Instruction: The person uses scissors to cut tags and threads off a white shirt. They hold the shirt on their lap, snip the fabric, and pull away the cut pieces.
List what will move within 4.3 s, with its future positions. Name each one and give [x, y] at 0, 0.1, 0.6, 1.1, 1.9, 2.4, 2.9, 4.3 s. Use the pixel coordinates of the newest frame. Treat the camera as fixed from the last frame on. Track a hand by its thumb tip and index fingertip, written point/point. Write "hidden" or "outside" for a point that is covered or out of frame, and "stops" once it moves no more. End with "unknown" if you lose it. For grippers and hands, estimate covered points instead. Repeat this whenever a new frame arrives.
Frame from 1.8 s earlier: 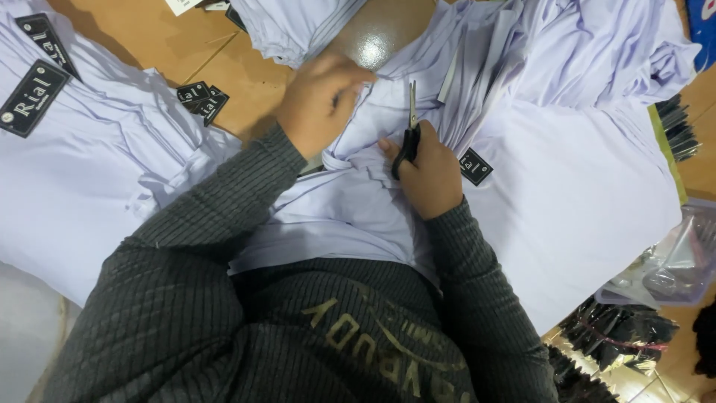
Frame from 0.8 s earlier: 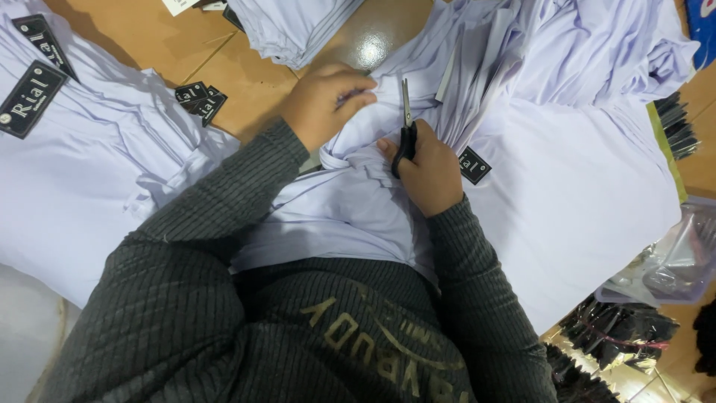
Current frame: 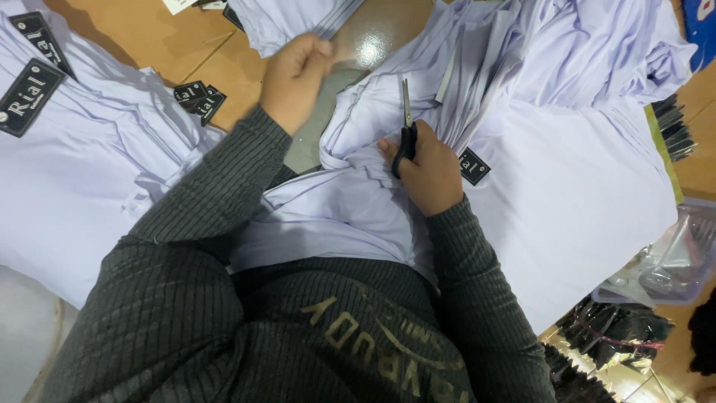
black-handled scissors: [407, 128] [407, 127] [407, 128] [403, 130] [406, 131] [395, 133] [381, 130] [487, 124]
left hand: [320, 51]/[328, 70] [324, 61]/[313, 83] [374, 88]/[371, 94] [325, 42]/[306, 79] [363, 81]/[360, 101] [361, 82]/[351, 90] [363, 78]/[351, 87] [372, 122]/[382, 114]
right hand: [383, 143]/[411, 150] [383, 143]/[411, 151] [384, 143]/[409, 149] [380, 145]/[410, 151] [383, 146]/[407, 149] [378, 148]/[406, 151] [377, 145]/[400, 139] [474, 128]/[455, 112]

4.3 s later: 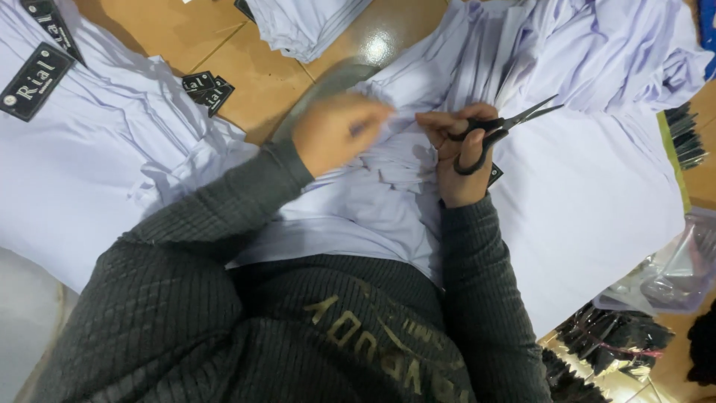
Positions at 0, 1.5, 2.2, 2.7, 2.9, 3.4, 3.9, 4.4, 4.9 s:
black-handled scissors: [500, 128] [491, 127] [414, 146] [406, 147] [408, 147] [523, 153] [495, 124] [498, 123] [410, 136]
white shirt: [386, 179] [387, 178] [375, 178] [375, 179] [374, 179] [393, 148] [379, 175] [380, 174] [369, 178]
left hand: [383, 121]/[394, 113] [392, 124]/[398, 122] [374, 124]/[387, 99] [383, 127]/[388, 96] [385, 128]/[392, 95] [418, 196]/[429, 195] [364, 107]/[375, 95] [365, 106]/[368, 109] [344, 88]/[347, 92]
right hand: [487, 131]/[468, 114] [456, 147]/[452, 107] [403, 159]/[427, 157] [417, 176]/[425, 167] [422, 174]/[428, 169] [463, 173]/[475, 131] [481, 134]/[461, 117] [491, 130]/[463, 115] [383, 136]/[407, 131]

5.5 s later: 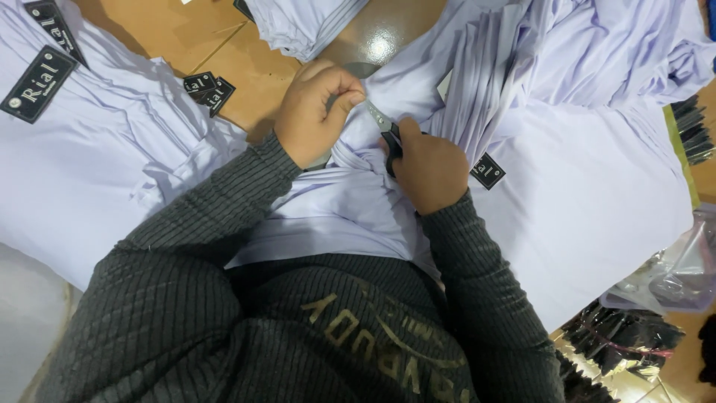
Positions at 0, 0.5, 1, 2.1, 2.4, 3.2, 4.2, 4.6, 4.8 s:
black-handled scissors: [388, 130] [455, 123] [505, 164] [472, 119] [469, 116] [480, 118] [492, 108] [486, 110] [483, 110]
white shirt: [369, 177] [387, 173] [397, 135] [381, 166] stops
left hand: [360, 91]/[356, 99] [380, 115]/[376, 88] [418, 189]/[419, 185] [332, 78]/[332, 89] [301, 49]/[298, 85] [359, 111]/[361, 89] [361, 104]/[376, 92] [360, 100]/[363, 93] [340, 77]/[341, 81]
right hand: [384, 142]/[411, 142] [426, 118]/[438, 129] [453, 164]/[477, 136] [446, 131]/[439, 116] [445, 131]/[437, 115] [458, 133]/[445, 115] [491, 112]/[463, 97] [482, 120]/[454, 102] [474, 122]/[447, 106]

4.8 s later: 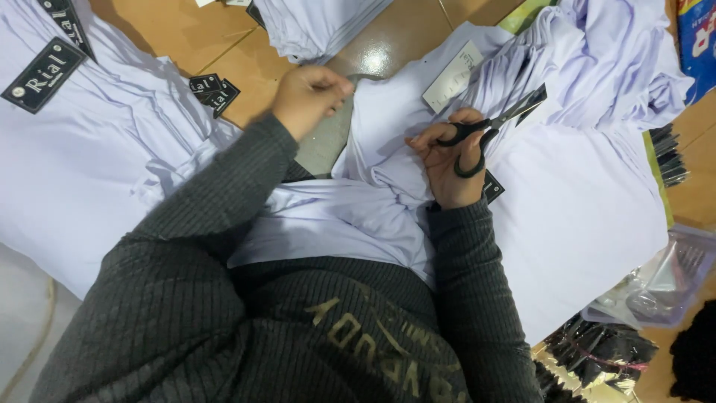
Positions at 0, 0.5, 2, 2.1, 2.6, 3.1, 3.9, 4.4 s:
black-handled scissors: [488, 125] [395, 129] [546, 279] [546, 271] [535, 231] [550, 222] [560, 268] [568, 269]
white shirt: [383, 174] [373, 176] [432, 145] [437, 146] [447, 93] [447, 93] [475, 93] [503, 109]
left hand: [349, 87]/[349, 90] [348, 79]/[346, 80] [387, 117]/[395, 100] [404, 135]/[419, 102] [414, 186]/[413, 138] [479, 78]/[492, 29] [605, 13]/outside [666, 97]/[665, 99]
right hand: [480, 136]/[453, 120] [384, 146]/[409, 145] [541, 266]/[538, 259] [538, 257]/[536, 252] [535, 228]/[520, 217] [550, 221]/[524, 211] [563, 277]/[541, 256] [569, 280]/[547, 257]

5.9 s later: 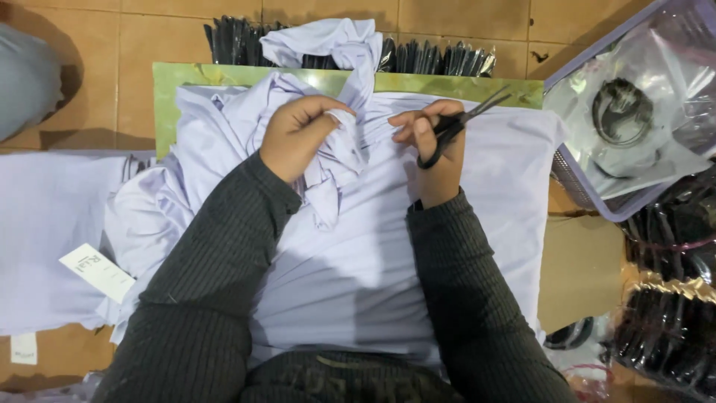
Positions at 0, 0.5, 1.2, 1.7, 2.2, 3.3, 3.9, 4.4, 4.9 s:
black-handled scissors: [459, 121] [396, 150] [429, 130] [378, 146] [379, 140] [448, 127] [444, 126] [446, 127] [382, 163]
white shirt: [330, 162] [329, 173] [326, 170] [328, 168] [329, 170] [318, 169] [317, 170] [293, 157] [294, 140]
left hand: [335, 115]/[350, 106] [346, 132]/[349, 135] [336, 113]/[347, 117] [330, 102]/[344, 105] [336, 115]/[348, 113] [309, 208]/[361, 177] [333, 124]/[297, 142] [223, 70]/[178, 74] [274, 101]/[251, 70]
right hand: [422, 118]/[430, 111] [359, 149]/[382, 144] [386, 135]/[404, 133] [350, 164]/[384, 162] [351, 152]/[375, 157] [427, 120]/[424, 113] [421, 120]/[420, 114] [426, 123]/[421, 116] [358, 156]/[377, 152]

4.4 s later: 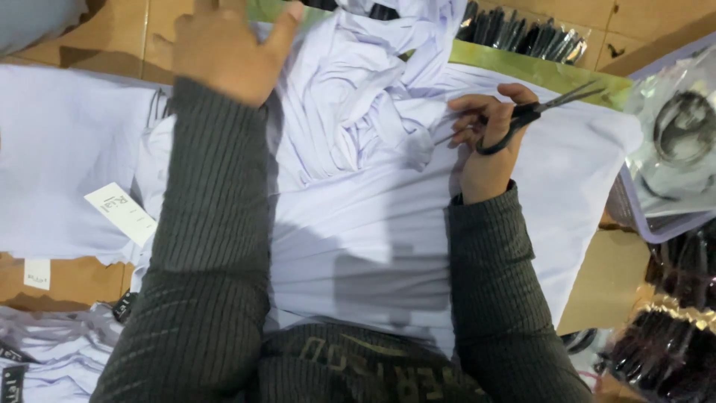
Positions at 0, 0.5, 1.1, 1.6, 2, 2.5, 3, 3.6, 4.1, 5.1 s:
black-handled scissors: [531, 112] [443, 140] [474, 132] [495, 128] [509, 133] [496, 125] [553, 141] [522, 145] [465, 158] [445, 151]
white shirt: [347, 118] [356, 99] [432, 133] [433, 130] [440, 139] [429, 143] [435, 157] [434, 166] [415, 156] [417, 159]
left hand: [295, 1]/outside [345, 49]/[329, 7] [387, 183]/[383, 57] [419, 164]/[439, 81] [422, 168]/[458, 84] [430, 105]/[438, 82] [430, 125]/[430, 115] [430, 122]/[449, 133] [407, 92]/[427, 116] [427, 111]/[422, 139]
right hand: [514, 104]/[500, 95] [417, 128]/[442, 128] [464, 124]/[491, 121] [462, 168]/[484, 163] [459, 127]/[492, 110] [444, 127]/[482, 97] [511, 114]/[569, 104] [473, 116]/[502, 136] [433, 180]/[472, 177] [424, 174]/[450, 176]

